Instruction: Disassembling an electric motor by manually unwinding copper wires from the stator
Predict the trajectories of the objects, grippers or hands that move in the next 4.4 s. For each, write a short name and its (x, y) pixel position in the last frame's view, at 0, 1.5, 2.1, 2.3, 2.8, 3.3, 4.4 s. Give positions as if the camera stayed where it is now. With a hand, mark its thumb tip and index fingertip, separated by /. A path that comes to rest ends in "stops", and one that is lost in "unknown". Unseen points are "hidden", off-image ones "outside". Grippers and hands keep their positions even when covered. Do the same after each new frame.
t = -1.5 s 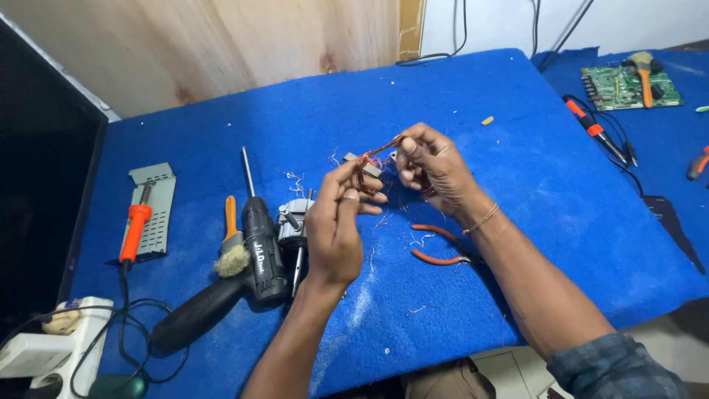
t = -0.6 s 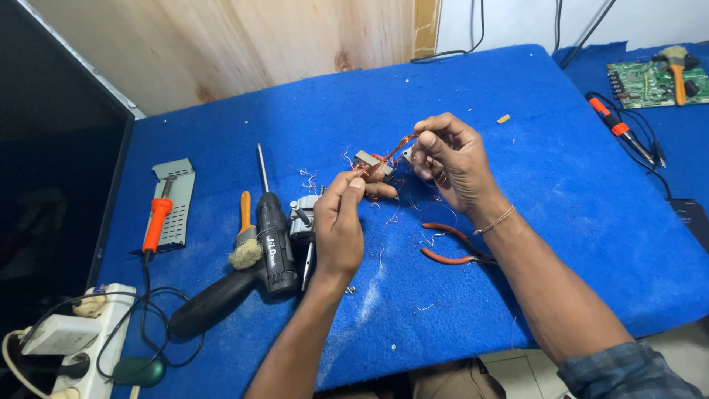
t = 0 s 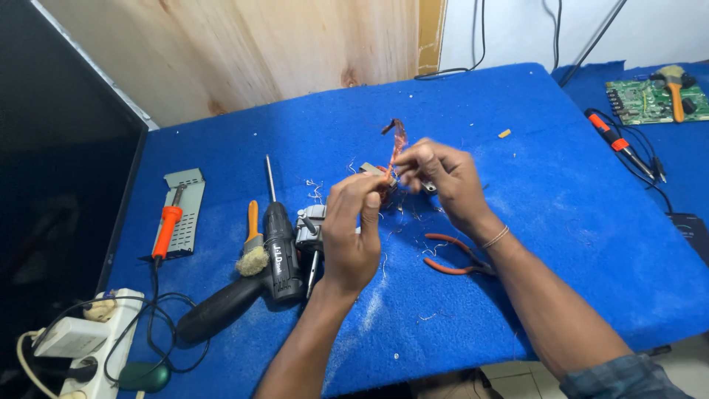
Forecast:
bundle of copper wire strands: (391, 165) (429, 164) (426, 175) (421, 185) (390, 188) stops
left hand: (372, 194)/(386, 178) (398, 207)/(412, 209) (413, 220)/(417, 209) (393, 198)/(392, 180) (379, 189)/(383, 182) (378, 192)/(379, 180) (375, 189)/(374, 180)
right hand: (419, 146)/(398, 161) (439, 143)/(426, 140) (422, 155)/(409, 153) (416, 165)/(407, 172) (398, 188)/(398, 197) (395, 188)/(398, 203) (398, 185)/(396, 192)

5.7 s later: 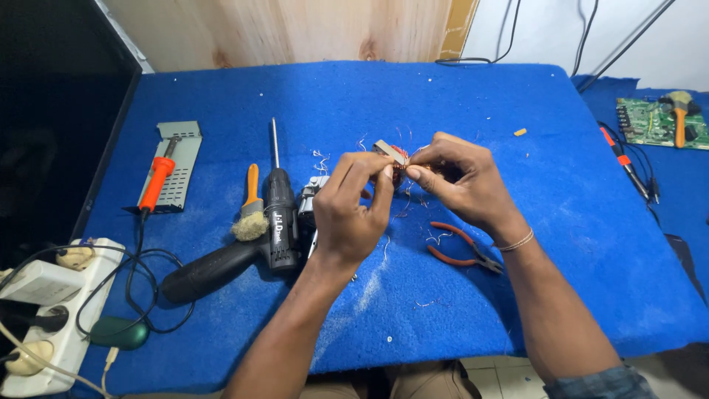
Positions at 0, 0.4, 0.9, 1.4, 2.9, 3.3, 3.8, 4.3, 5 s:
bundle of copper wire strands: (403, 171) (422, 157) (424, 162) (424, 171) (409, 182) (403, 198) (430, 163) (432, 167) (451, 172)
left hand: (387, 166)/(394, 163) (347, 152)/(356, 149) (387, 165)/(366, 134) (402, 178)/(404, 168) (396, 190)/(394, 188) (396, 207)/(391, 217) (396, 196)/(397, 192) (408, 184)/(415, 176) (433, 194)/(420, 184)
right hand: (407, 171)/(406, 166) (424, 162)/(421, 162) (416, 171)/(414, 163) (410, 180)/(409, 173) (408, 182)/(413, 178) (438, 150)/(443, 148) (431, 163)/(437, 161) (421, 172)/(424, 169) (457, 128)/(439, 131)

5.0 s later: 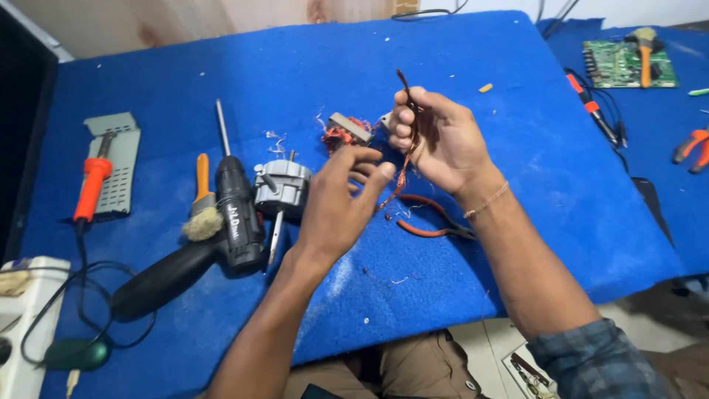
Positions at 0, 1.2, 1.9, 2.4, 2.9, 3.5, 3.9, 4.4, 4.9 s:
bundle of copper wire strands: (413, 140) (402, 166) (407, 169) (404, 168) (401, 170) (407, 164) (403, 171) (404, 163) (453, 129)
left hand: (394, 167)/(380, 157) (392, 178)/(395, 171) (394, 178)/(393, 184) (387, 176)/(401, 177) (399, 180)/(398, 193) (394, 174)/(405, 181) (400, 180)/(398, 185) (383, 175)/(383, 184) (346, 156)/(347, 166)
right hand: (414, 90)/(396, 96) (415, 94)/(401, 91) (422, 97)/(417, 94) (414, 95)/(405, 96) (412, 98)/(404, 98) (424, 89)/(416, 88) (415, 94)/(404, 96) (433, 88)/(426, 85) (493, 60)/(487, 50)

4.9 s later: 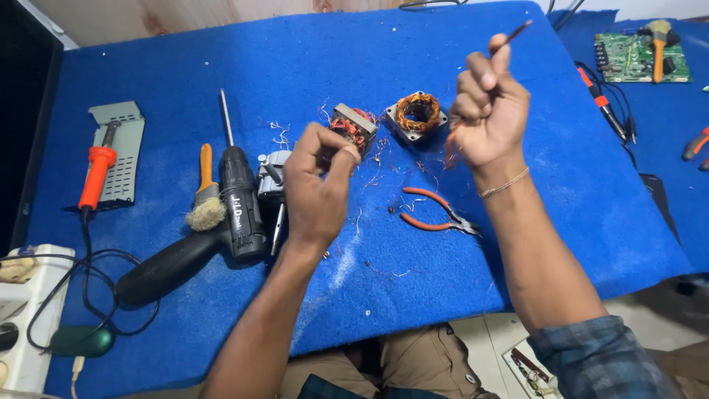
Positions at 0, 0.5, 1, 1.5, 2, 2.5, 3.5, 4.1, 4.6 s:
bundle of copper wire strands: (460, 122) (427, 153) (388, 113) (390, 116) (385, 119) (377, 125) (383, 122) (370, 127) (369, 126)
left hand: (350, 148)/(351, 158) (421, 185)/(421, 177) (379, 157)/(383, 153) (382, 153)/(384, 147) (382, 151)/(383, 147) (375, 159)/(373, 159) (374, 154)/(381, 150) (363, 165)/(360, 165) (361, 167)/(356, 169)
right hand: (503, 51)/(497, 40) (457, 72)/(448, 75) (408, 90)/(382, 90) (393, 111)/(384, 105) (390, 120)/(377, 114) (377, 133)/(367, 127) (385, 123)/(370, 122) (362, 142)/(357, 136) (363, 134)/(373, 136)

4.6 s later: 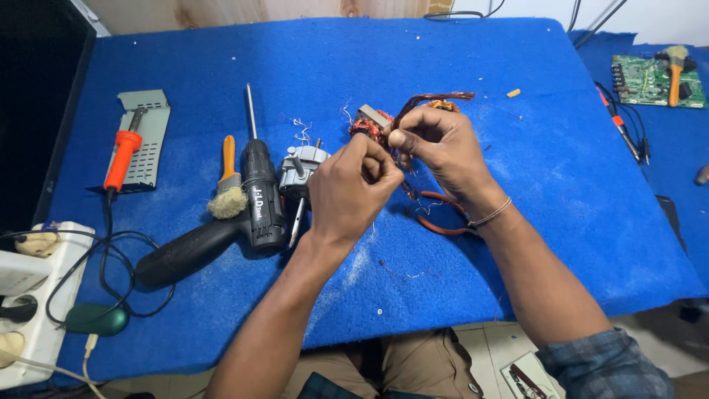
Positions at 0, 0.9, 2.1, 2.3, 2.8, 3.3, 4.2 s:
bundle of copper wire strands: (395, 126) (402, 119) (396, 150) (399, 153) (408, 162) (376, 122) (359, 117)
left hand: (385, 165)/(381, 167) (389, 156)/(394, 152) (399, 164)/(399, 189) (398, 169)/(395, 192) (403, 179)/(398, 199) (385, 137)/(399, 152) (374, 123)/(382, 120)
right hand: (388, 134)/(397, 137) (394, 124)/(401, 131) (420, 100)/(407, 110) (431, 92)/(414, 100) (484, 68)/(466, 74) (468, 82)/(458, 88) (386, 155)/(387, 164)

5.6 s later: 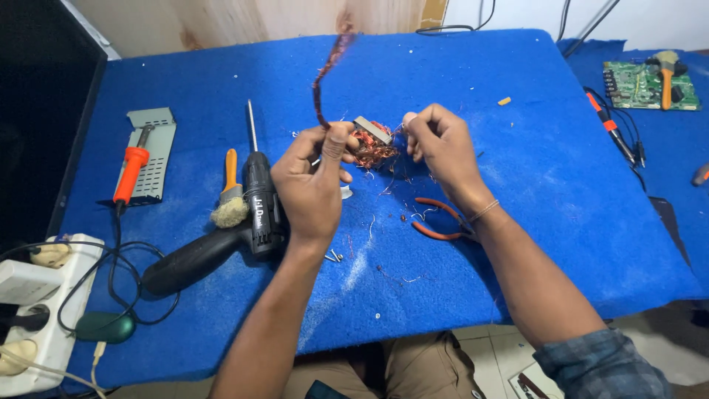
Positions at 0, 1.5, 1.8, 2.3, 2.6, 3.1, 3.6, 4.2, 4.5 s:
bundle of copper wire strands: (325, 123) (332, 129) (337, 130) (343, 129) (332, 129) (308, 121) (354, 127) (386, 116) (388, 122)
left hand: (340, 126)/(350, 129) (353, 135)/(350, 144) (357, 135)/(351, 146) (363, 137)/(354, 150) (360, 133)/(342, 150) (331, 125)/(325, 138) (372, 148)/(370, 155) (377, 148)/(378, 138) (378, 155)/(380, 149)
right hand: (409, 120)/(411, 134) (369, 172)/(371, 156) (368, 165)/(370, 162) (367, 166)/(373, 163) (363, 168)/(369, 169) (370, 165)/(376, 165) (367, 178)/(374, 169) (381, 160)/(384, 157) (378, 162)/(380, 161)

